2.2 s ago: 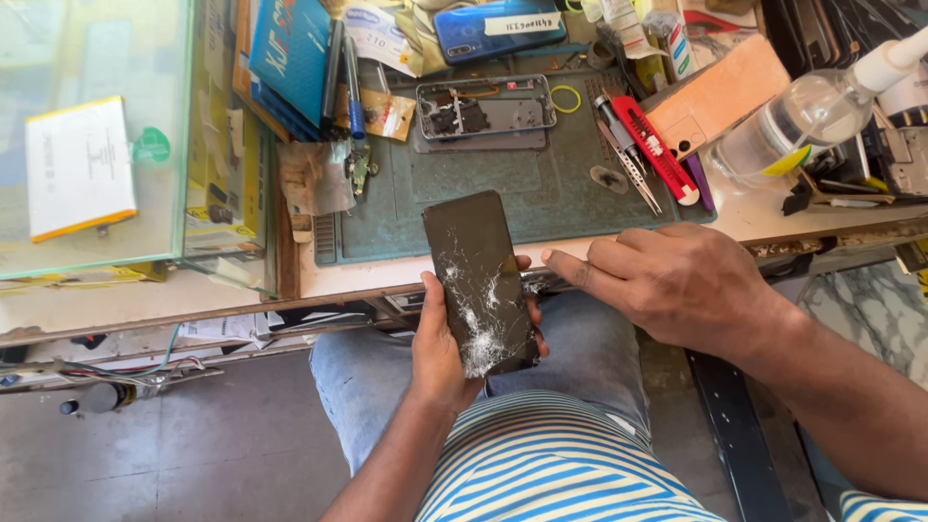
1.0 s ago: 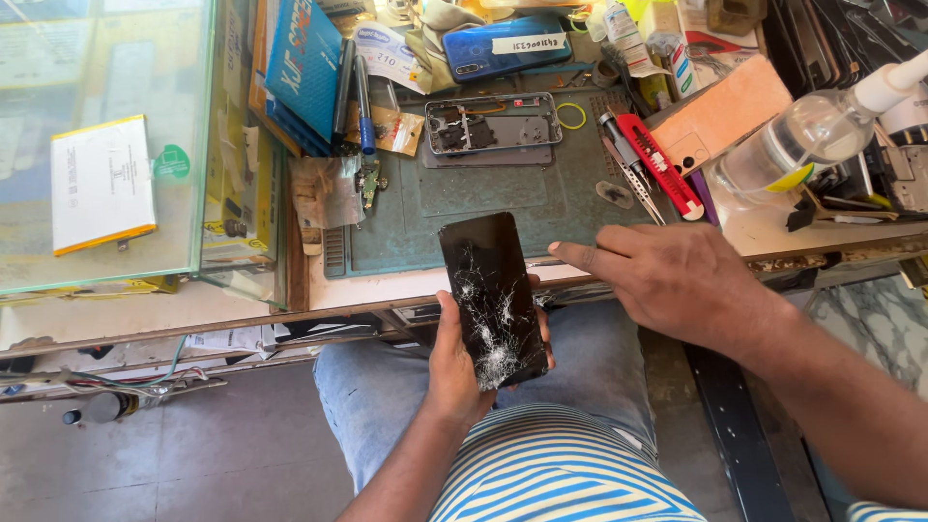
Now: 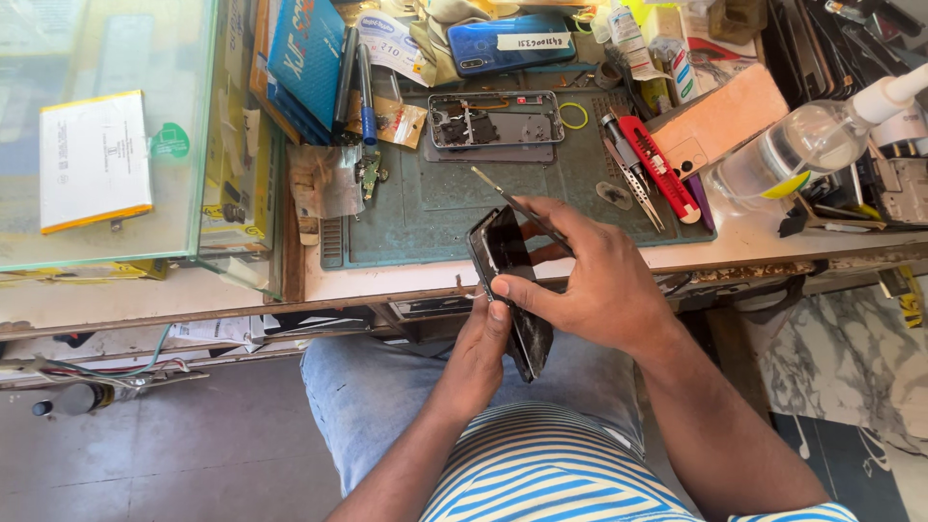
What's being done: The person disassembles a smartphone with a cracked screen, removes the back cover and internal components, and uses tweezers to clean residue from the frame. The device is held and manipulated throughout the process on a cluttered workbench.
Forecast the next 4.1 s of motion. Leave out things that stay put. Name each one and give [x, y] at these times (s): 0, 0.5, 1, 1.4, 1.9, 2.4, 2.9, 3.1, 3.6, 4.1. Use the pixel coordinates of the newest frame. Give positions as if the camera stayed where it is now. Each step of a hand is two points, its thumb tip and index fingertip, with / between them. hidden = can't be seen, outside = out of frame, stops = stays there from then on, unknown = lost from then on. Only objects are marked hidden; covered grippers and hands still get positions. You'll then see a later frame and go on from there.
cracked phone screen: [518, 283] [532, 289] [556, 293] [560, 296] [549, 300] [554, 300] [555, 304] [553, 304] [544, 301] [544, 308]
phone chassis with circuit board: [499, 294] [506, 289] [518, 291] [519, 294] [514, 293] [516, 293] [514, 295] [512, 296] [518, 305] [524, 310]
thin black pry tool: [525, 212] [563, 225] [589, 230] [590, 231] [578, 257] [582, 254] [577, 239] [576, 239] [566, 258] [576, 251]
left hand: [495, 303]/[514, 275] [501, 302]/[522, 272] [527, 311]/[529, 267] [537, 309]/[524, 275] [531, 331]/[520, 266] [527, 323]/[526, 273] [512, 308]/[530, 291] [508, 304]/[527, 284] [552, 331]/[524, 283] [563, 339]/[521, 295]
right hand: [498, 289]/[517, 200] [526, 277]/[528, 202] [555, 282]/[553, 203] [557, 287]/[555, 206] [554, 326]/[560, 222] [558, 314]/[565, 218] [556, 299]/[556, 219] [554, 298]/[553, 220] [545, 300]/[550, 222] [551, 292]/[547, 256]

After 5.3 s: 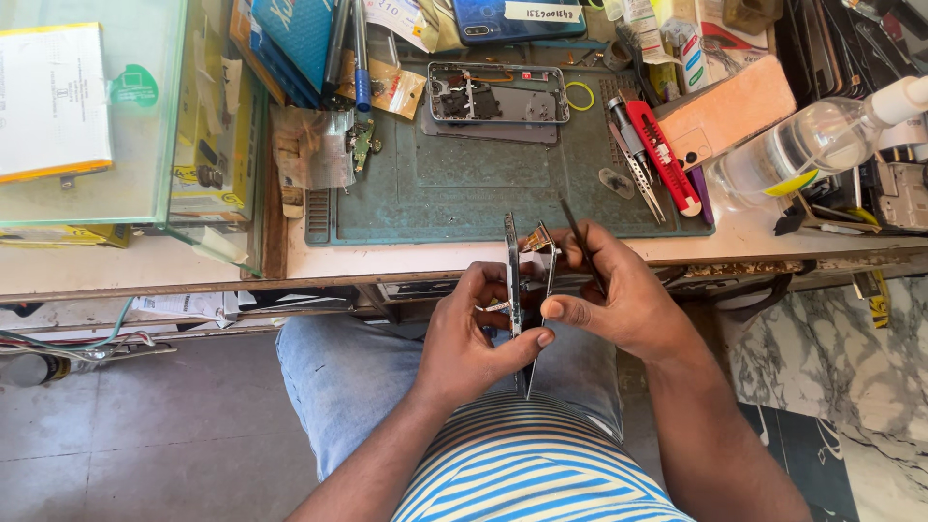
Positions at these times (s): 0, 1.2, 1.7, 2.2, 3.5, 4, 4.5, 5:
cracked phone screen: [545, 304] [568, 313] [566, 314] [574, 319] [571, 325] [596, 306] [689, 259] [706, 267]
phone chassis with circuit board: [515, 302] [522, 303] [530, 301] [543, 303] [543, 312] [525, 319] [516, 307] [530, 177]
thin black pry tool: [581, 244] [623, 248] [614, 246] [610, 224] [610, 233] [653, 234] [839, 162] [871, 190]
left hand: [548, 335]/[521, 280] [548, 336]/[524, 283] [562, 350]/[525, 282] [587, 362]/[526, 272] [575, 358]/[509, 238] [547, 350]/[503, 237] [539, 339]/[504, 237] [517, 231]/[518, 150]
right hand: [550, 311]/[545, 249] [570, 301]/[603, 261] [567, 303]/[594, 258] [582, 298]/[581, 258] [565, 299]/[598, 259] [598, 271]/[634, 234] [740, 229]/[742, 182] [770, 252]/[778, 199]

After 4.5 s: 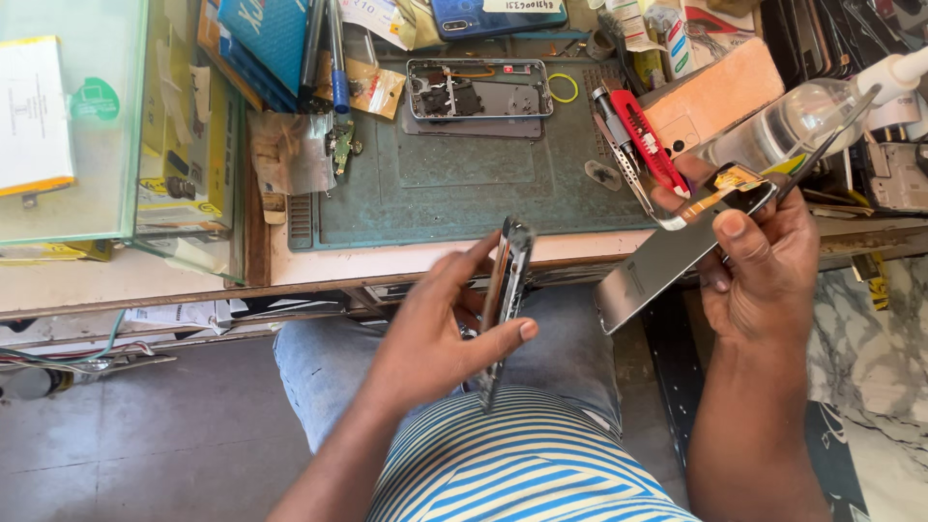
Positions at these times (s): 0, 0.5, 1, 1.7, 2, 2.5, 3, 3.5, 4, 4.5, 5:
cracked phone screen: [679, 249] [699, 256] [680, 247] [555, 177] [526, 201] [516, 230] outside outside outside stops
phone chassis with circuit board: [503, 304] [515, 172] [516, 178] [499, 173] stops
thin black pry tool: [826, 145] [866, 172] [852, 174] [688, 147] [666, 165] [658, 195] outside outside outside [805, 102] [625, 128]
left hand: [530, 335]/[493, 234] [507, 227]/[504, 144] [500, 223]/[521, 132] [488, 230]/[466, 232] [458, 232]/[446, 251] [444, 254]/[447, 253] [429, 208]/[404, 167] [442, 213]/[429, 185] [440, 218]/[428, 191] [433, 214]/[424, 218] [432, 216]/[434, 208]
right hand: [727, 217]/[730, 169] [760, 239]/[768, 185] [761, 252]/[735, 167] [683, 173]/[638, 155] [617, 206]/[631, 213] [607, 235]/[608, 229] outside outside outside [730, 183]/[713, 180] [630, 163]/[628, 139]

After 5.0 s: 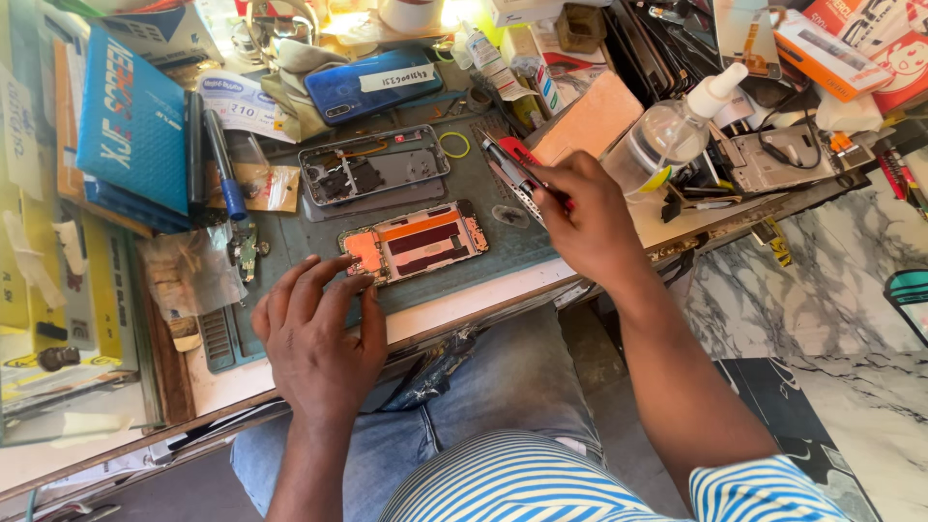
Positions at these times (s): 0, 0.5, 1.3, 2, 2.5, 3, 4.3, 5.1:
phone chassis with circuit board: [413, 242] [413, 242] [411, 245] [407, 256] [419, 273] [447, 322] [446, 393] [447, 393]
thin black pry tool: [522, 167] [462, 131] [489, 155] [489, 155] [489, 155] hidden hidden hidden
left hand: [364, 290]/[363, 282] [353, 287]/[355, 265] [341, 299]/[327, 232] [363, 253]/[345, 251] [372, 258]/[366, 252] [428, 294]/[424, 288] [462, 330]/[455, 327] [448, 323]/[445, 309]
right hand: [538, 194]/[530, 173] [479, 149]/[478, 134] [489, 264]/[461, 175] [492, 250]/[499, 211] [499, 268]/[517, 221] [476, 319]/[466, 264] [482, 325]/[474, 317] [491, 314]/[470, 307]

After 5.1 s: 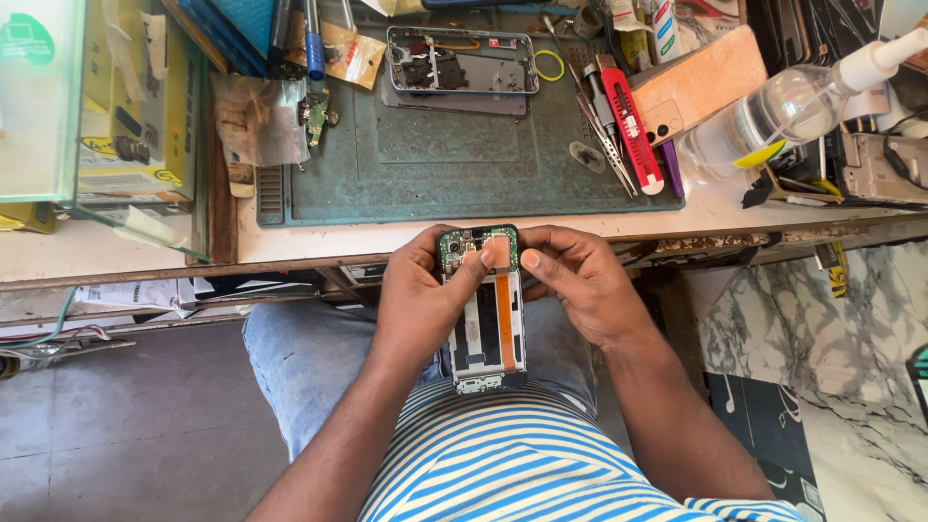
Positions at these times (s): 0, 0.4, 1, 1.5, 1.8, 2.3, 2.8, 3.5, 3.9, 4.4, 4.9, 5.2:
phone chassis with circuit board: [484, 307] [492, 302] [515, 280] [465, 242] [437, 286] [450, 303] [436, 293] [402, 293] stops
flat gray phone back cover: [455, 103] [455, 103] [455, 103] [455, 103] [455, 103] [455, 103] [455, 103] [455, 103] [455, 103] [444, 102] [438, 86] [423, 88]
left hand: [487, 252]/[486, 239] [491, 257]/[486, 244] [459, 233]/[471, 208] [423, 265]/[450, 194] [364, 258]/[448, 212] [364, 254]/[475, 240] [350, 246]/[457, 217] [308, 251]/[410, 213] [315, 251]/[414, 213] stops
right hand: [531, 256]/[511, 245] [530, 264]/[520, 240] [560, 248]/[553, 225] [483, 280]/[491, 237] [442, 287]/[440, 255] [472, 225]/[468, 210] [480, 192]/[491, 187] [470, 173]/[466, 165] [479, 170]/[488, 165] [476, 110]/[484, 93] [468, 86]/[480, 83] [438, 122]/[428, 84]

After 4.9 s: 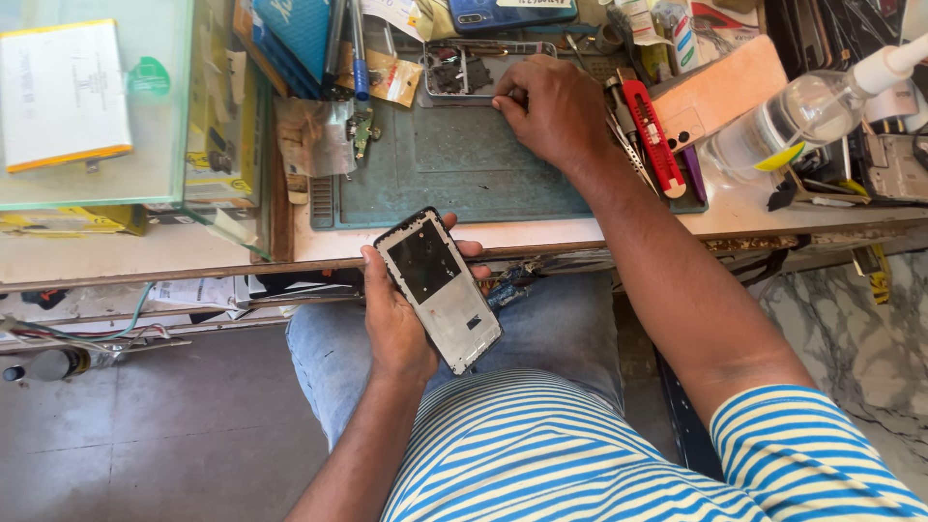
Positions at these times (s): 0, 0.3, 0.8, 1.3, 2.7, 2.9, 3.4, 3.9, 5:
phone chassis with circuit board: [438, 290] [438, 292] [439, 295] [441, 296] [442, 292] [441, 294] [440, 293] [440, 292] [457, 293]
left hand: [361, 248]/[446, 216] [360, 251]/[446, 220] [362, 255]/[449, 222] [366, 255]/[451, 224] [368, 250]/[454, 221] [365, 249]/[453, 220] [361, 252]/[448, 221] [362, 253]/[444, 216] [392, 264]/[451, 229]
right hand: [495, 101]/[507, 98] [467, 135]/[459, 100] [501, 135]/[482, 115] [511, 145]/[499, 126] [507, 140]/[491, 134] [512, 163]/[516, 153] [655, 114]/[654, 99] [600, 169]/[602, 150] [465, 238]/[470, 223]

